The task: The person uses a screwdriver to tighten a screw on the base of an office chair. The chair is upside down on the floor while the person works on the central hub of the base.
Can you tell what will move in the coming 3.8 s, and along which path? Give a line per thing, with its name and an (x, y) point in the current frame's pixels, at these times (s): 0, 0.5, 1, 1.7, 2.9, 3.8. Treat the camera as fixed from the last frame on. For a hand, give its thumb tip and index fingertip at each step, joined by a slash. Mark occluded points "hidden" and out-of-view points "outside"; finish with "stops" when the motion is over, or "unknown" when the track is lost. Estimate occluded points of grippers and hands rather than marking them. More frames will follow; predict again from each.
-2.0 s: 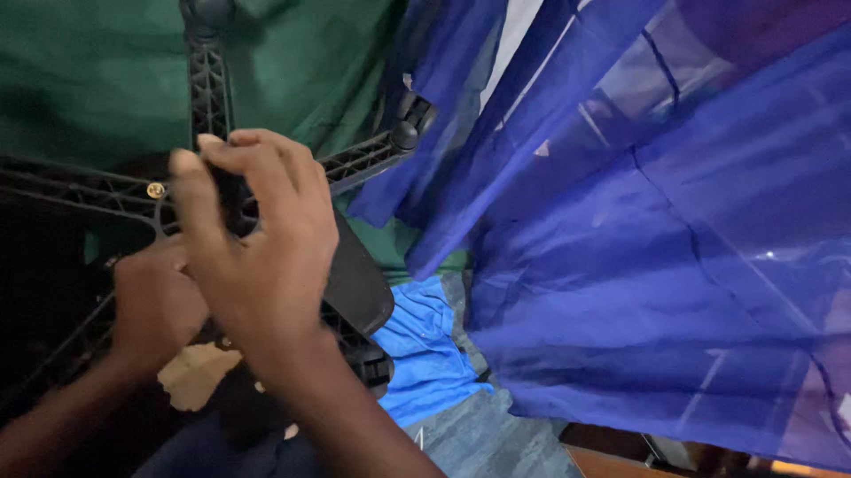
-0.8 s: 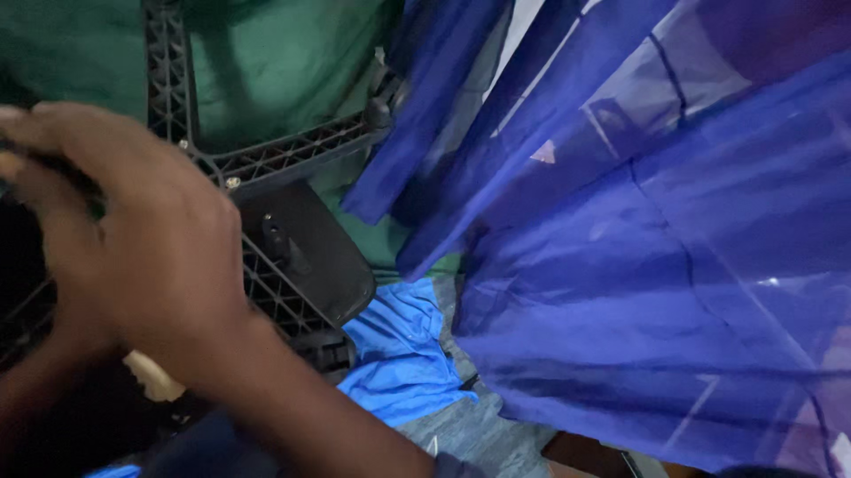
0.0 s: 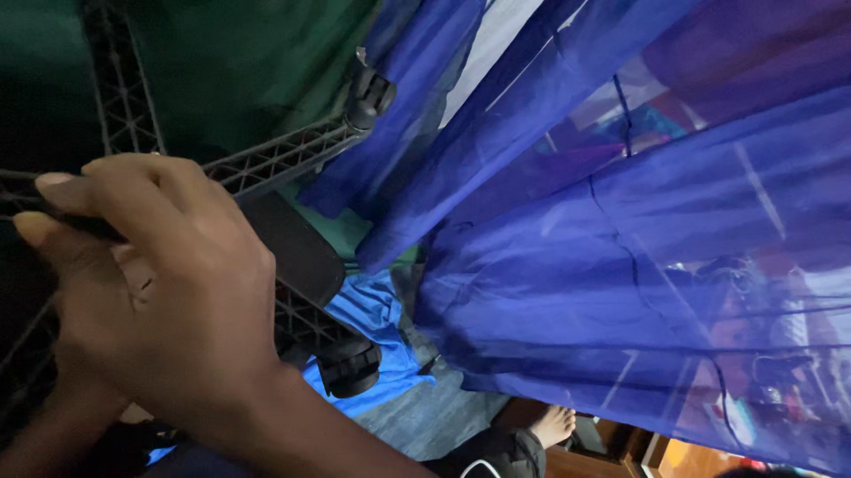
black-handled screwdriver: (90, 228) (104, 233) (115, 239) (175, 206) (132, 227) (164, 209)
left hand: (159, 290)/(152, 275) (144, 295)/(133, 283) (152, 287)/(134, 283) (184, 286)/(170, 270) (166, 286)/(148, 263) (187, 288)/(169, 272)
right hand: (49, 247)/(55, 214) (83, 251)/(90, 221) (101, 227)/(113, 207) (129, 204)/(155, 180) (102, 209)/(118, 179) (124, 187)/(145, 173)

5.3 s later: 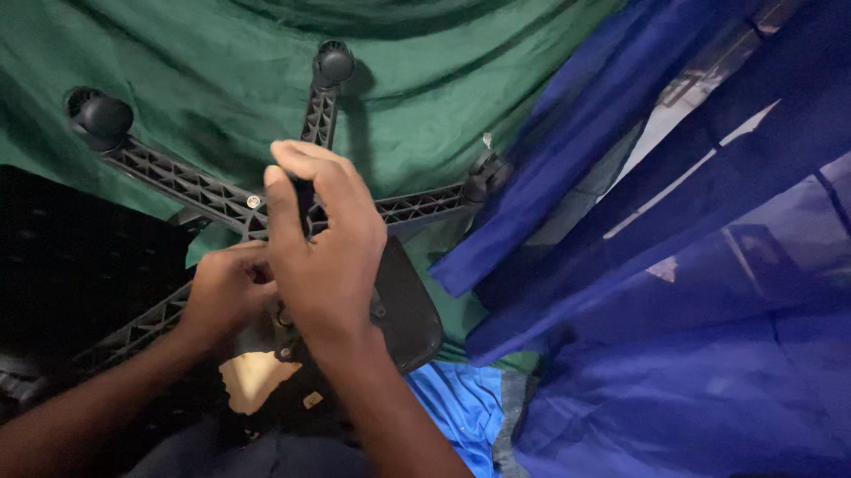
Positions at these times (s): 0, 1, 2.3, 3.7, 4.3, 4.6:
black-handled screwdriver: (304, 206) (301, 199) (324, 193) (342, 202) (324, 215) (336, 201)
left hand: (293, 281)/(287, 262) (302, 280)/(303, 251) (314, 283)/(317, 261) (315, 287)/(316, 269) stops
right hand: (269, 174)/(281, 153) (265, 173)/(289, 163) (277, 166)/(304, 162) (274, 174)/(283, 162) (251, 177)/(269, 175) (272, 182)/(288, 165)

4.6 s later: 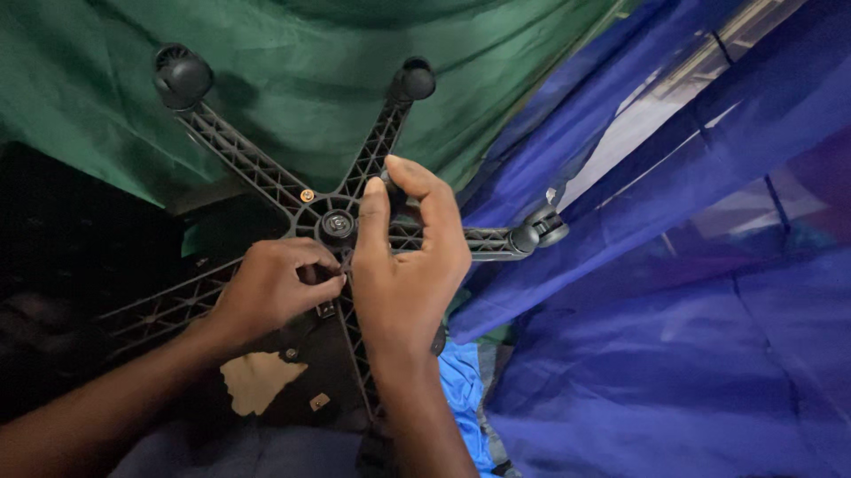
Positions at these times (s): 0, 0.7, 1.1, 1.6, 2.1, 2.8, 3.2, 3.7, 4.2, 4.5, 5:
black-handled screwdriver: (392, 202) (377, 211) (374, 210) (381, 205) (370, 208) (383, 206) (370, 201) (381, 206) (371, 208) stops
right hand: (376, 182)/(392, 167) (350, 176)/(364, 177) (345, 174)/(361, 170) (355, 175)/(369, 163) (350, 183)/(361, 173) (355, 166)/(375, 172) (343, 170)/(366, 169) (358, 169)/(370, 161) (352, 181)/(366, 171) (345, 177)/(364, 172) (347, 176)/(362, 168)

